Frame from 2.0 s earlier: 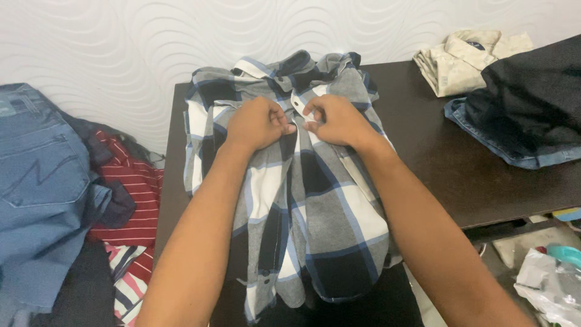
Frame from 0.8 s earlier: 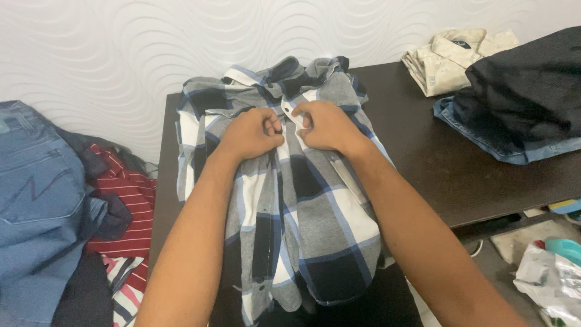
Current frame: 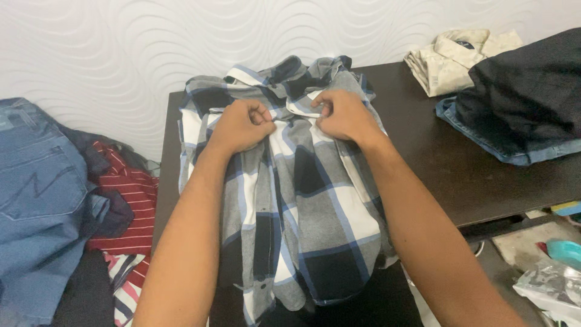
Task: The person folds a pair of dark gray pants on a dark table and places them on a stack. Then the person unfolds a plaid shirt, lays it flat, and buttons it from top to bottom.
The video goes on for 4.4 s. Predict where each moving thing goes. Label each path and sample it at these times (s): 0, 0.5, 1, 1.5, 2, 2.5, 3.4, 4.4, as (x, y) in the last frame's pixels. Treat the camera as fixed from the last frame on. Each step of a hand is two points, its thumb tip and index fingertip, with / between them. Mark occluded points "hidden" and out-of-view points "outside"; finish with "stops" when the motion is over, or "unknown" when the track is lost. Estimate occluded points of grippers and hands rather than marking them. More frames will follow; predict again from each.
left hand: (271, 128)/(266, 123) (282, 116)/(275, 112) (295, 141)/(292, 134) (296, 141)/(292, 136) (296, 130)/(296, 124) (299, 135)/(299, 128) (289, 132)/(295, 123) (301, 137)/(298, 132)
right hand: (319, 122)/(314, 106) (318, 113)/(315, 102) (309, 118)/(309, 105) (312, 108)/(316, 91) (307, 116)/(308, 101) (308, 115)/(308, 102) (301, 148)/(299, 104) (308, 123)/(308, 102)

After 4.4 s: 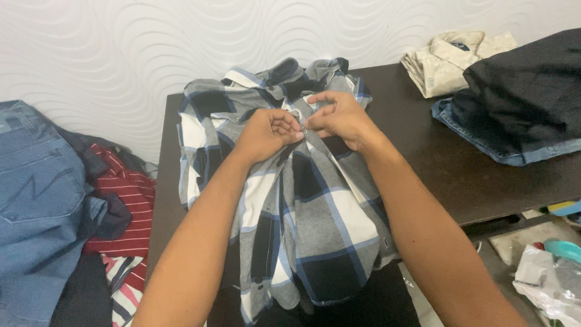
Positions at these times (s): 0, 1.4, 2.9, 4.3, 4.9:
left hand: (301, 137)/(298, 133) (295, 137)/(293, 126) (294, 132)/(283, 114) (298, 137)/(296, 119) (296, 142)/(293, 125)
right hand: (309, 123)/(309, 103) (303, 136)/(295, 114) (308, 135)/(300, 118) (308, 137)/(298, 120) (307, 138)/(299, 116)

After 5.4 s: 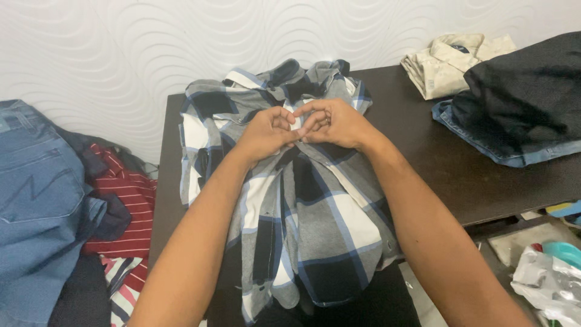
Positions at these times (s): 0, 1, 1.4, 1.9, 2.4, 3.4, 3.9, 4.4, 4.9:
gray, blue and white plaid shirt: (287, 179) (288, 178) (287, 178) (288, 179) (287, 178) (287, 179) (290, 177) (288, 156) (282, 152)
left hand: (301, 131)/(295, 124) (294, 144)/(292, 117) (296, 141)/(292, 117) (296, 142)/(292, 118) (296, 140)/(291, 122) (294, 139)/(290, 122) (285, 145)/(279, 126) (280, 113)/(276, 90) (272, 100)/(267, 93)
right hand: (306, 138)/(295, 118) (305, 138)/(294, 116) (305, 138)/(295, 116) (304, 139)/(295, 120) (307, 140)/(296, 118) (308, 139)/(296, 121) (303, 142)/(293, 124) (305, 120)/(298, 102) (303, 103)/(294, 95)

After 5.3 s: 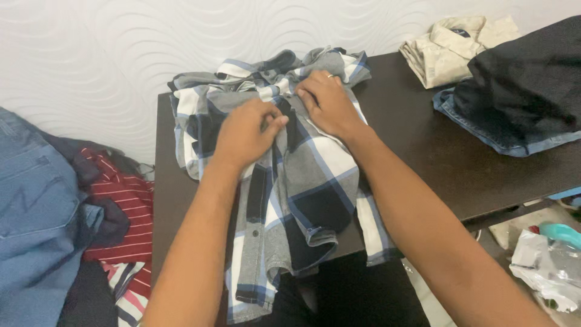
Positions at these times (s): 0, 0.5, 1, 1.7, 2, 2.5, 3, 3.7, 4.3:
gray, blue and white plaid shirt: (280, 153) (281, 156) (281, 158) (285, 158) (291, 161) (296, 157) (287, 146) (287, 149) (286, 151)
left hand: (282, 123)/(275, 117) (277, 114)/(275, 117) (280, 136)/(268, 129) (296, 132)/(291, 123) (295, 127)/(290, 125) (299, 145)/(292, 128) (257, 123)/(255, 104) (262, 117)/(258, 109) (276, 113)/(271, 103)
right hand: (300, 94)/(298, 90) (305, 130)/(301, 99) (313, 115)/(309, 97) (338, 116)/(363, 110) (353, 117)/(367, 116) (360, 114)/(383, 92) (306, 124)/(312, 100) (315, 119)/(314, 99) (302, 124)/(304, 108)

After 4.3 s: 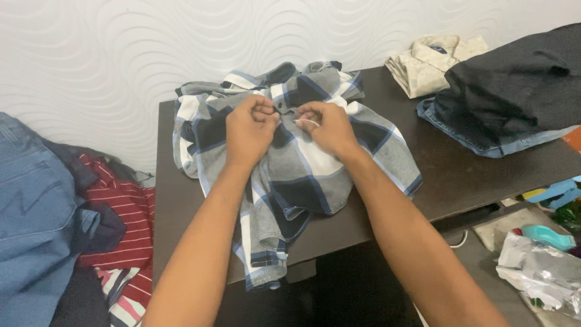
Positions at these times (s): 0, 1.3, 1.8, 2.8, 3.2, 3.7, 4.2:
left hand: (275, 114)/(271, 105) (286, 124)/(281, 114) (283, 117)/(278, 111) (284, 123)/(276, 110) (282, 123)/(276, 108) (279, 115)/(277, 109) (271, 129)/(272, 116)
right hand: (298, 125)/(299, 111) (293, 118)/(288, 113) (290, 126)/(287, 117) (286, 125)/(288, 113) (291, 120)/(290, 101) (292, 115)/(288, 97) (294, 135)/(293, 81)

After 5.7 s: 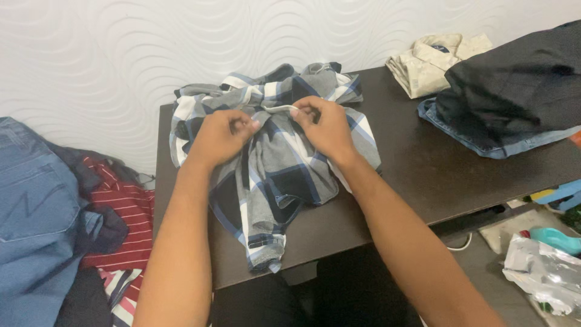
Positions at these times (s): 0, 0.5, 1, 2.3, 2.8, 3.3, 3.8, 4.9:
left hand: (258, 128)/(251, 126) (252, 138)/(252, 136) (271, 120)/(272, 114) (285, 130)/(282, 125) (282, 125)/(280, 120) (282, 127)/(281, 121) (279, 126)/(278, 119) (277, 128)/(263, 121)
right hand: (295, 113)/(295, 108) (287, 117)/(284, 116) (287, 116)/(284, 117) (291, 116)/(287, 114) (290, 116)/(284, 115) (298, 120)/(286, 117) (287, 128)/(283, 121) (282, 135)/(284, 124)

